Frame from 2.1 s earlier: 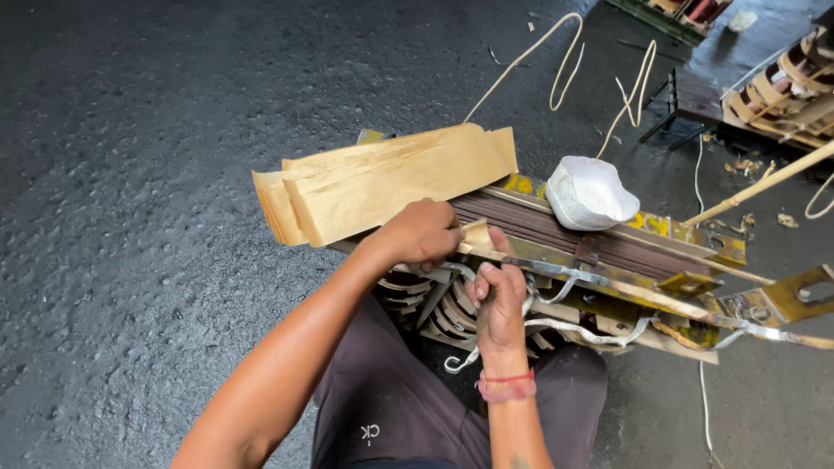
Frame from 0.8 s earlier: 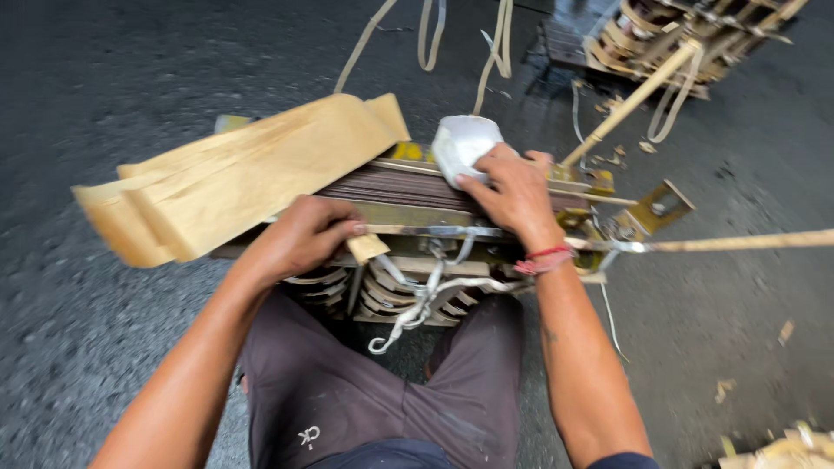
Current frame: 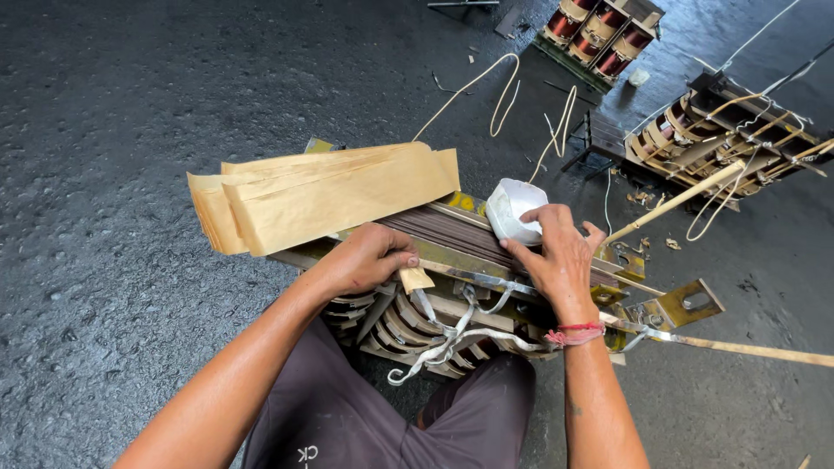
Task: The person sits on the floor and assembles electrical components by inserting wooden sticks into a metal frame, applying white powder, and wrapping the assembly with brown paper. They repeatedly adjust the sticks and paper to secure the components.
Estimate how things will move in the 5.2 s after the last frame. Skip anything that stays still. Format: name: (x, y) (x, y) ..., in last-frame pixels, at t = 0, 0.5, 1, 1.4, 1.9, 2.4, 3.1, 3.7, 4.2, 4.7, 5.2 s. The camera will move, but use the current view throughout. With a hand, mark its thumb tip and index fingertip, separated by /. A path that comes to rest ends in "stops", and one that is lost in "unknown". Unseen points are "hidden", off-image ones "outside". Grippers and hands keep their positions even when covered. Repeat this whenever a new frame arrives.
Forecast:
short brown paper wrapping strip: (416, 278) (406, 284) (409, 283) (399, 279) (395, 270) (416, 251) (415, 266) (431, 269) (432, 266) (394, 259) (356, 260)
left hand: (416, 261)/(413, 258) (415, 264)/(415, 266) (415, 263)/(411, 265) (414, 261)/(412, 258) (390, 257)/(405, 238) (417, 254)/(408, 256) (402, 266)/(403, 254) (419, 277)/(418, 262) (409, 252)/(415, 240) (371, 280)/(376, 252) (337, 265)/(334, 243)
right hand: (505, 243)/(529, 220) (392, 334)/(427, 283) (397, 309)/(424, 285) (402, 304)/(407, 293) (416, 292)/(410, 282) (424, 274)/(429, 253) (432, 292)/(432, 282) (444, 284)/(434, 284) (420, 265)/(425, 259) (422, 263)/(416, 264) (414, 262)/(409, 253)

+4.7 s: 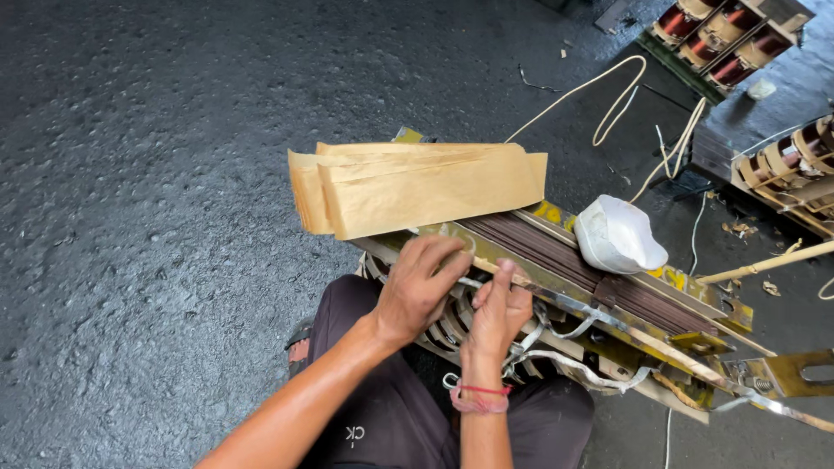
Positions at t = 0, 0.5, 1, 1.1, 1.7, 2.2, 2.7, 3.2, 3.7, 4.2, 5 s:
short brown paper wrapping strip: (482, 264) (445, 260) (465, 258) stops
long brown paper strip: (433, 190) (433, 190) (433, 190) (447, 203) (467, 199) (512, 327) (490, 336) (571, 427) (587, 459) (525, 462) (525, 407)
left hand: (453, 281)/(466, 255) (426, 262)/(429, 241) (409, 252)/(419, 226) (411, 238)/(412, 221) (416, 231)/(423, 210) (424, 382)/(423, 357) (516, 377)/(543, 301) (533, 460)/(529, 445) outside/(616, 405) (567, 444)/(576, 463) (558, 375)/(562, 412)
right hand: (502, 271)/(493, 270) (494, 268)/(488, 257) (459, 298)/(467, 290) (446, 326)/(458, 318) (465, 350)/(467, 341) (492, 364)/(490, 336) (453, 395)/(483, 378) (585, 429)/(625, 402) (585, 465)/(629, 435) (613, 426)/(661, 404) (617, 368)/(647, 344)

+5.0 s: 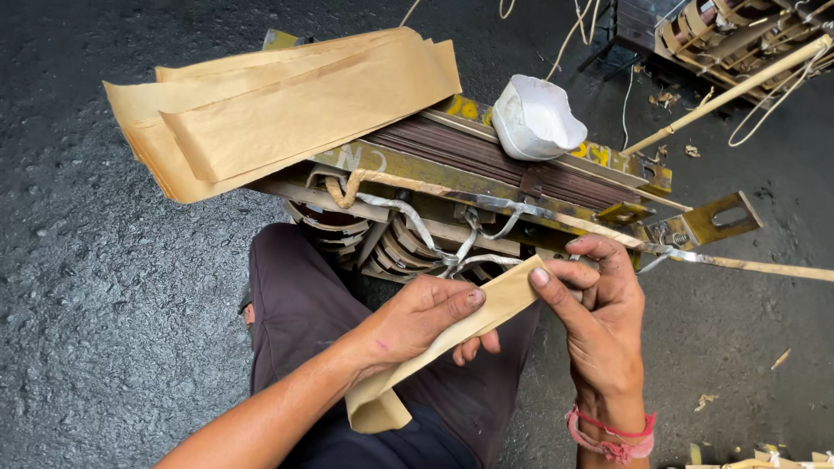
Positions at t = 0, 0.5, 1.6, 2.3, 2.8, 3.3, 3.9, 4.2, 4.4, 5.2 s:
long brown paper strip: (456, 332) (450, 341) (492, 312) (495, 248) (521, 249) (519, 247) (549, 255) (558, 258) (561, 258) (375, 380)
left hand: (483, 295)/(493, 330) (489, 305)/(493, 324) (506, 285)/(517, 316) (529, 176)/(555, 205) (510, 249)/(527, 280) (488, 250)/(494, 272) (454, 297)/(458, 319) (422, 310)/(426, 332) (415, 312)/(417, 334) (469, 410)/(476, 407)
right hand: (541, 276)/(570, 246) (544, 276)/(575, 247) (589, 224)/(637, 196) (544, 307)/(567, 275) (622, 113)/(719, 81) (644, 104)/(740, 79) (710, 135)/(702, 138) (581, 300)/(590, 308) (579, 318)/(592, 326) (461, 299)/(478, 291)

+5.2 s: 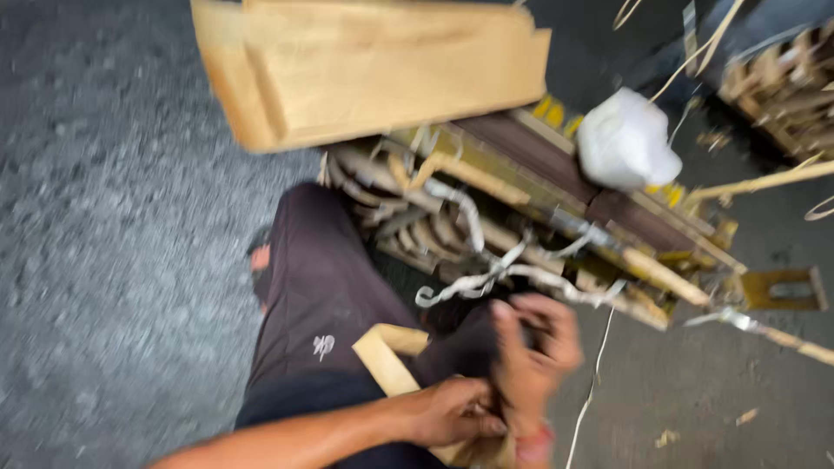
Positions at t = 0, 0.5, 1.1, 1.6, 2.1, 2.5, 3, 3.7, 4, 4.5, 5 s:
long brown paper strip: (394, 373) (364, 376) (350, 408) (405, 362) (490, 294) (508, 276) (517, 300) (604, 316) (643, 339) (627, 348) (611, 351)
white plastic cup: (625, 141) (625, 141) (625, 141) (635, 134) (626, 141) (617, 150) (647, 148) (701, 163) stops
white hooked wire lead: (443, 293) (471, 278) (430, 247) stops
left hand: (487, 426)/(492, 423) outside outside (471, 366)/(468, 373) (475, 289)/(487, 305) (500, 273)/(523, 285) (512, 292)/(522, 311) (602, 314)/(623, 303) (638, 336)/(649, 323) (644, 349)/(654, 329) (627, 347)/(641, 331)
right hand: (511, 316)/(532, 311) (391, 286)/(410, 263) (446, 313)/(473, 283) (607, 172)/(635, 161) (608, 181)/(630, 171) (611, 192)/(636, 184) (646, 191)/(668, 174) (709, 309)/(781, 279) (640, 371)/(728, 360) (621, 380)/(715, 374) (602, 388)/(681, 377)

